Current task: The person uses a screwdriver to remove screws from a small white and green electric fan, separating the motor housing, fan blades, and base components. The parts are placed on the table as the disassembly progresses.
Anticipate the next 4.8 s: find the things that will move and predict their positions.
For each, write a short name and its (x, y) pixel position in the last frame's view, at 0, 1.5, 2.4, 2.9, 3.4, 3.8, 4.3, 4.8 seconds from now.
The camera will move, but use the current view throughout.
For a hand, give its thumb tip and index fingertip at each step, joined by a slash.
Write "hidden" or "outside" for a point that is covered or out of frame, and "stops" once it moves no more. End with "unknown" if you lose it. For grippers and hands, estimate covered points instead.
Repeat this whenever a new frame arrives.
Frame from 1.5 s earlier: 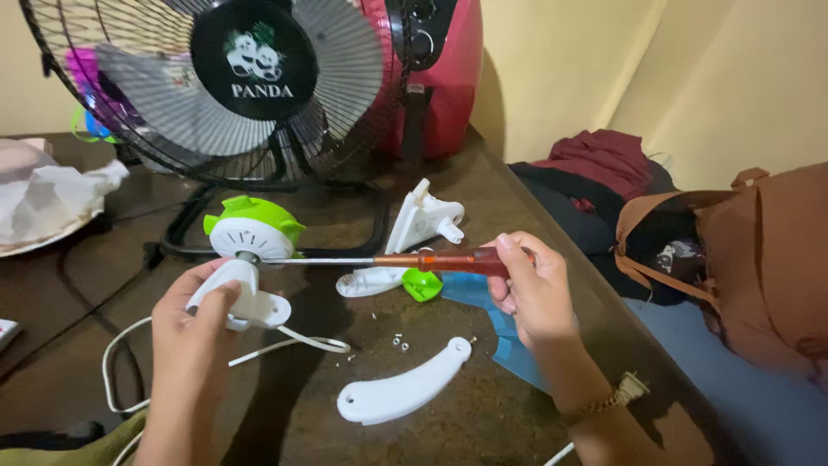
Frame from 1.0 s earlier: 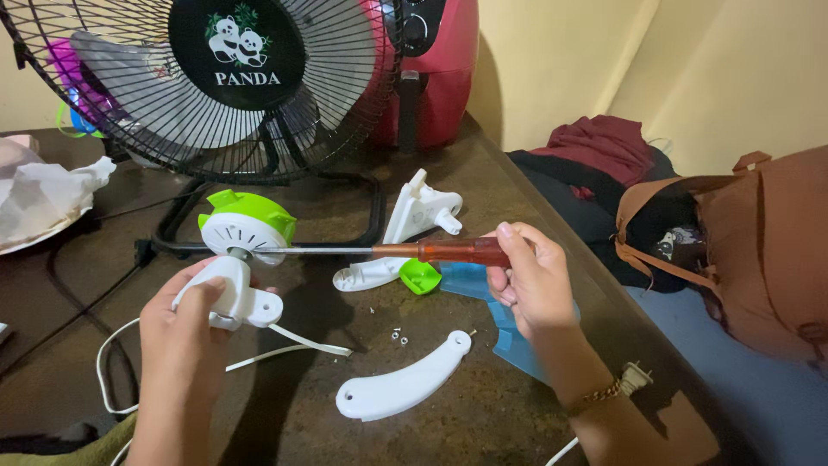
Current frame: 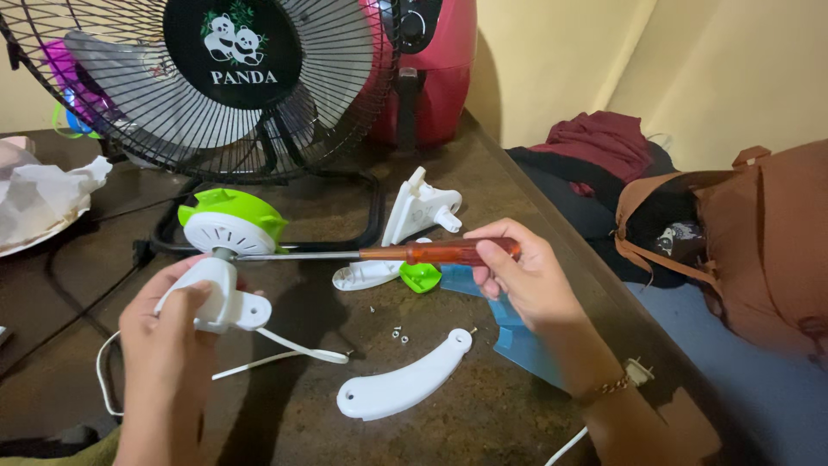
red-handled screwdriver: (404, 252) (402, 265) (417, 250) (428, 251) (428, 261) (420, 255) (425, 256) (429, 249)
white and green fan motor housing with cord: (225, 255) (231, 260) (249, 260) (259, 262) (249, 257) (249, 262) (254, 259) (257, 261)
left hand: (201, 291)/(211, 262) (207, 290)/(223, 265) (228, 288)/(235, 265) (241, 290)/(249, 267) (231, 290)/(239, 266) (235, 290)/(239, 268) stops
right hand: (482, 247)/(471, 238) (476, 285)/(492, 255) (499, 258)/(507, 229) (510, 234)/(505, 235) (509, 233)/(496, 270) (500, 266)/(506, 247) (508, 235)/(497, 254) (523, 231)/(498, 214)

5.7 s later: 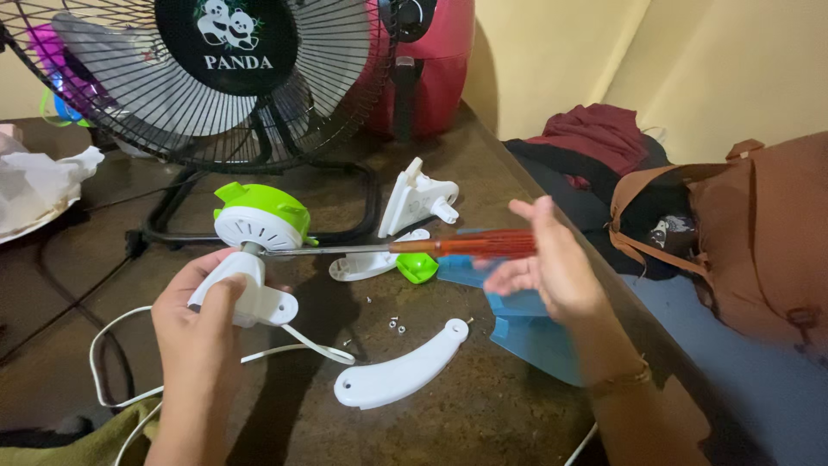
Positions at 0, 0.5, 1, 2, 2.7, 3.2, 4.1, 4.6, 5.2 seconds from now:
red-handled screwdriver: (430, 246) (428, 246) (432, 242) (452, 255) (479, 275) (483, 274) (489, 271) (493, 271) (488, 278)
white and green fan motor housing with cord: (252, 250) (251, 252) (258, 253) (284, 262) (288, 285) (272, 296) stops
left hand: (236, 279)/(241, 256) (235, 281)/(241, 258) (243, 284)/(248, 258) (271, 284)/(271, 263) (271, 304)/(272, 285) (276, 300)/(253, 270) (354, 331)/(356, 316) (349, 328)/(351, 323) (316, 303)/(318, 287)
right hand: (544, 203)/(509, 205) (513, 244)/(502, 205) (513, 240)/(506, 219) (528, 233)/(510, 235) (538, 246)/(525, 244) (561, 236)/(544, 239) (569, 234)/(551, 237) (565, 242)/(548, 244) (538, 281)/(529, 263)

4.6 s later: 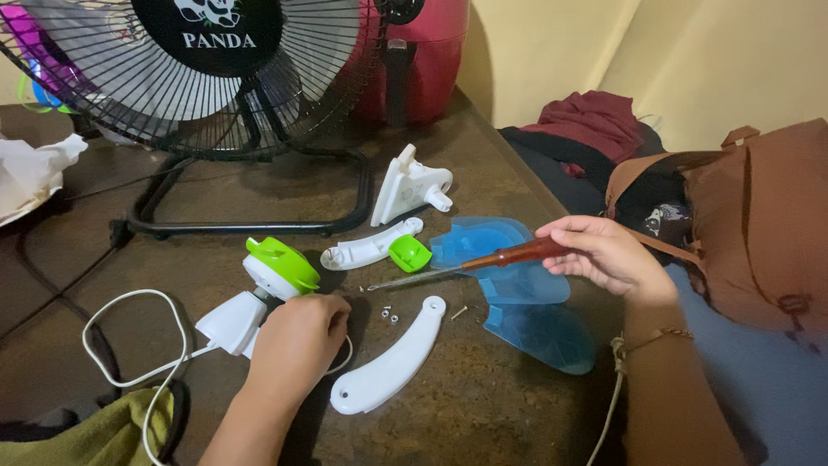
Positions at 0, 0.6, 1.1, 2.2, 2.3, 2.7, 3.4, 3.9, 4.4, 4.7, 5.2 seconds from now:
red-handled screwdriver: (489, 260) (486, 267) (448, 282) stops
white fan clamp base: (409, 185) (409, 185) (409, 185) (355, 235) (344, 238) (213, 221) (186, 222) (181, 228) (180, 228) (193, 225) (209, 227)
hollow curved white arm half: (373, 249) (373, 249) (373, 249) (373, 249) (373, 249) (373, 249) (334, 223) (361, 224) (304, 243) stops
left hand: (343, 319)/(345, 313) (310, 293)/(312, 277) (286, 316)/(258, 245) (324, 293)/(314, 220) (314, 299)/(312, 226) (131, 273)/(233, 219) (110, 250)/(193, 216) (106, 254)/(191, 215) (106, 252)/(194, 218) (123, 252)/(202, 223) (151, 254)/(218, 224)
right hand: (561, 232)/(543, 234) (533, 272)/(524, 254) (438, 224)/(455, 194) (401, 257)/(412, 222) (391, 259)/(401, 220) (451, 253)/(451, 225) (357, 242)/(320, 211) (389, 247)/(354, 219) (327, 293)/(316, 279) (365, 292)/(351, 279) (451, 311)/(457, 308)

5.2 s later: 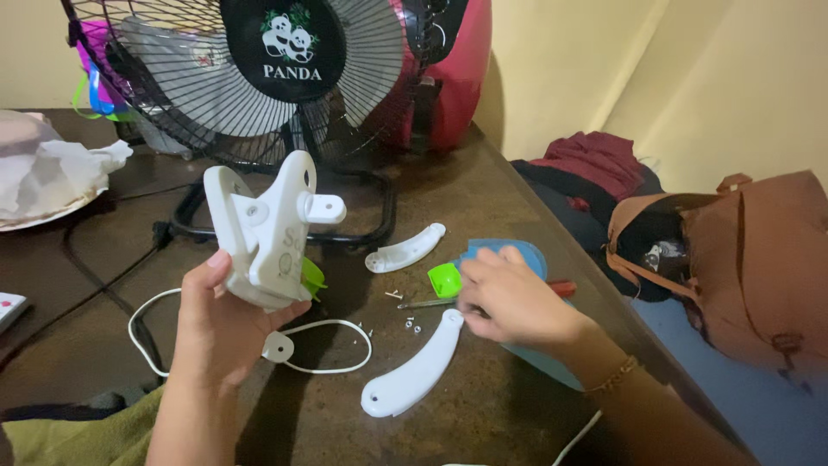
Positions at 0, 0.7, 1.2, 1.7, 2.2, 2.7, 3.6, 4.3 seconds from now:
red-handled screwdriver: (455, 300) (486, 291) (529, 224) (482, 241) (446, 267) (477, 246) (452, 287) (479, 225)
white fan clamp base: (265, 233) (337, 238) (348, 248) (306, 248) (282, 243) (249, 249) (402, 281) (297, 266)
left hand: (221, 253)/(267, 231) (306, 275)/(315, 237) (321, 298)/(308, 238) (257, 268)/(298, 250) (255, 266)/(265, 239) (228, 257)/(251, 238) (309, 282)/(349, 255) (258, 266)/(288, 262)
right hand: (470, 322)/(475, 320) (498, 302)/(491, 288) (539, 243)/(538, 228) (496, 256)/(491, 238) (462, 284)/(443, 249) (477, 272)/(478, 229) (445, 281)/(437, 257) (493, 270)/(489, 227)

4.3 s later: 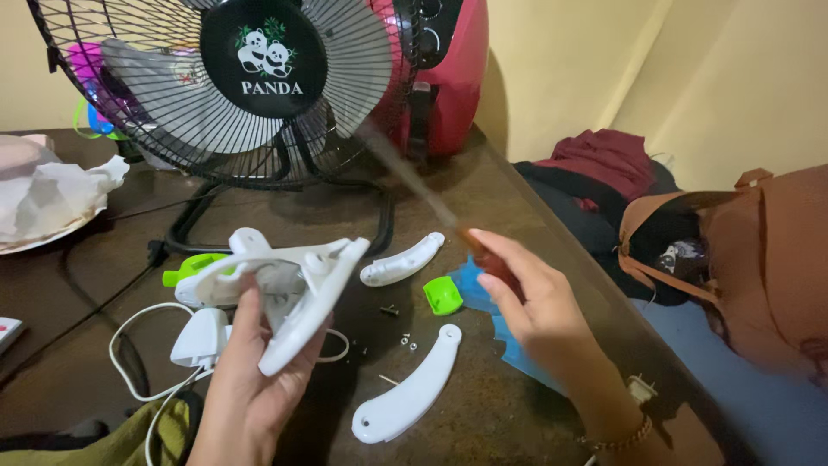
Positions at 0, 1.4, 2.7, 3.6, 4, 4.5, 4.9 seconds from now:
red-handled screwdriver: (471, 241) (495, 294) stops
white fan clamp base: (287, 285) (378, 284) (384, 354) (414, 339) (431, 348) (428, 339) (447, 333)
left hand: (246, 287)/(279, 280) (344, 305)/(331, 264) (358, 328)/(361, 316) (362, 351)/(353, 334) (364, 350)/(356, 322) (378, 349)/(368, 326) (382, 345)/(368, 321)
right hand: (489, 286)/(484, 240) (387, 280)/(394, 248) (401, 343)/(385, 311) (424, 338)/(454, 228) (445, 318)/(465, 229) (442, 326)/(466, 232) (463, 297)/(474, 222)

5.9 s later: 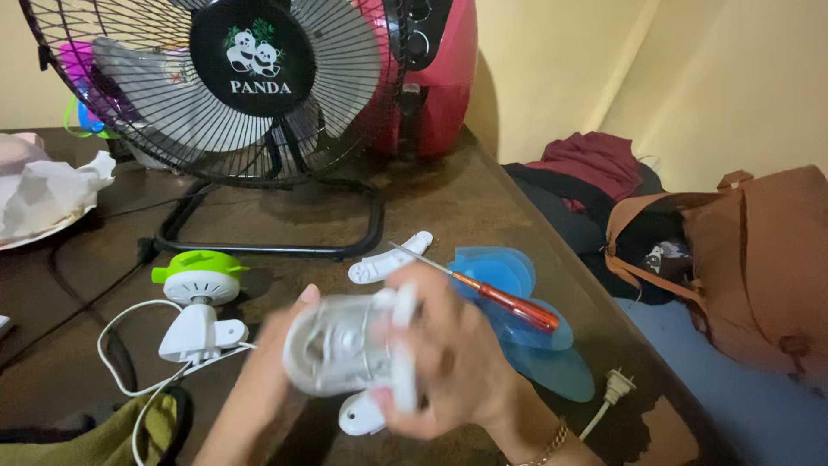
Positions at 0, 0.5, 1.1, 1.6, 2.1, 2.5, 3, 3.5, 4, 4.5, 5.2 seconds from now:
white fan clamp base: (352, 344) (360, 368) (340, 381) (356, 313) (364, 272) (331, 255) (384, 281) (371, 267) (365, 275) (354, 280) (331, 248)
left hand: (292, 294)/(327, 327) (268, 307)/(287, 340) (294, 307)/(297, 332) (312, 299)/(298, 328) (316, 296)/(341, 311) (290, 289)/(327, 290) (370, 333)/(392, 327) (371, 322)/(381, 325) (379, 333)/(381, 340) (367, 340)/(354, 352) (346, 313)/(340, 306)
right hand: (375, 396)/(378, 326) (379, 327)/(394, 268) (351, 374)/(345, 345) (361, 353)/(366, 335) (369, 329)/(361, 306) (384, 309)/(369, 294) (405, 325)/(386, 309) (404, 296)/(375, 297) (394, 306)/(382, 297) (403, 315)/(396, 275) (506, 233)/(463, 232)

